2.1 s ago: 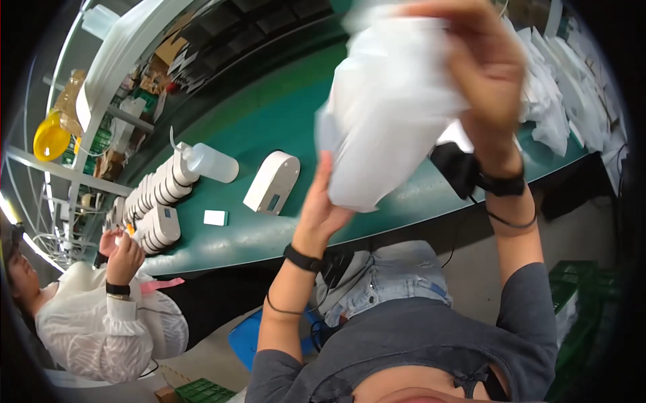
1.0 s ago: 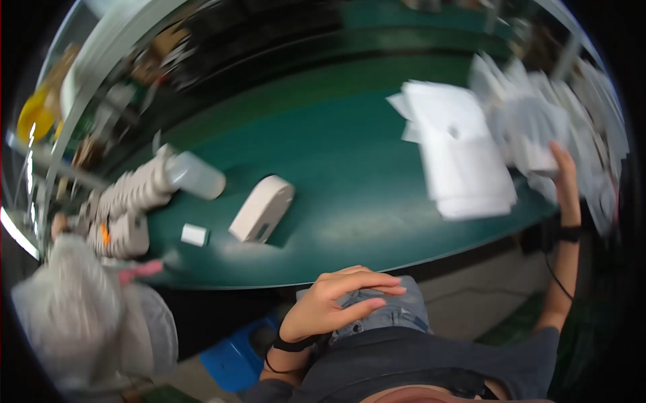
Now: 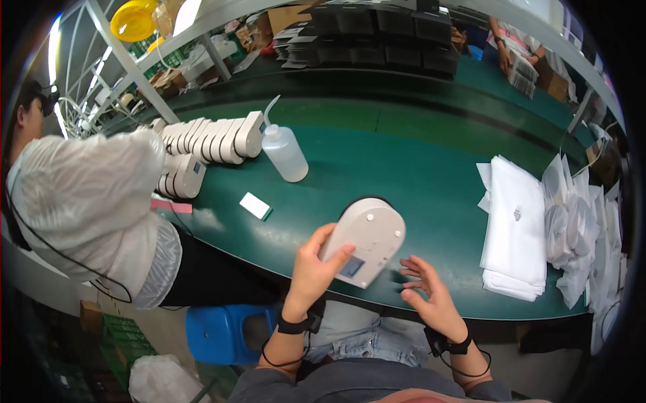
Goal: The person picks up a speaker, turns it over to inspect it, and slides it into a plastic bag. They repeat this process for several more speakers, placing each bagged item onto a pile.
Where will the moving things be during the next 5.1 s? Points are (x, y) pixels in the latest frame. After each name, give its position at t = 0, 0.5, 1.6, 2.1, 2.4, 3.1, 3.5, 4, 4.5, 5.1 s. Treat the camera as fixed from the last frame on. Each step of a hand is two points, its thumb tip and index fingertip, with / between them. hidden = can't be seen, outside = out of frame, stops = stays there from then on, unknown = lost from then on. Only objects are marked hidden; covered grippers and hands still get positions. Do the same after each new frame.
white speaker with a black disc: (364, 241) (411, 262) (400, 262) (304, 270) (205, 276) (356, 266) (353, 271) (472, 242) (537, 247) (528, 247)
left hand: (353, 248)/(337, 227) (381, 276)/(380, 252) (381, 271)/(370, 244) (328, 299)/(312, 267) (246, 304)/(195, 268) (303, 275)/(326, 242) (308, 263)/(337, 239) (378, 272)/(382, 243) (394, 283)/(397, 265) (471, 278)/(484, 250)
right hand: (408, 289)/(412, 265) (396, 308)/(401, 283) (411, 292)/(418, 269) (378, 321)/(386, 298) (384, 338)/(381, 317) (363, 321)/(370, 282) (358, 317)/(372, 279) (482, 274)/(466, 251) (539, 291)/(534, 260) (514, 277)/(527, 271)

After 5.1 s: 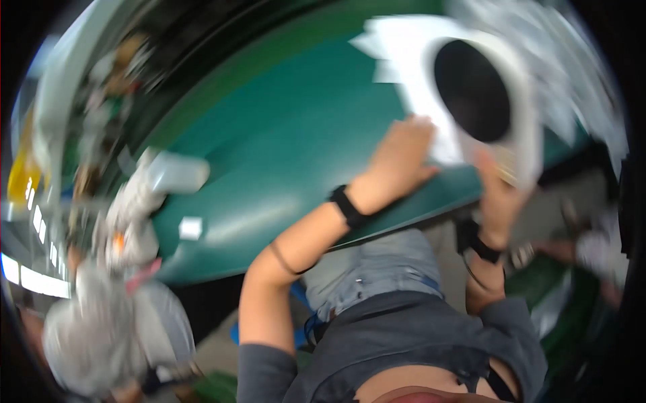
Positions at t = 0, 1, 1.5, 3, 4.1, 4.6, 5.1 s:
white speaker with a black disc: (488, 106) (515, 128) (516, 133) (503, 169) (340, 259) (376, 301) (396, 258)
translucent white plastic bag: (424, 76) (424, 76) (436, 79) (461, 85) (394, 151) (430, 200) (420, 208)
left hand: (435, 169)/(433, 130) (452, 151)/(458, 137) (450, 136)/(445, 133) (489, 118)/(488, 120) (255, 170)/(279, 164) (312, 180)/(338, 160) (339, 272)/(340, 246)
right hand: (486, 154)/(501, 139) (544, 157)/(522, 133) (547, 164)/(521, 140) (534, 194)/(510, 176) (417, 222)/(428, 207) (445, 221)/(424, 204) (468, 118)/(446, 115)

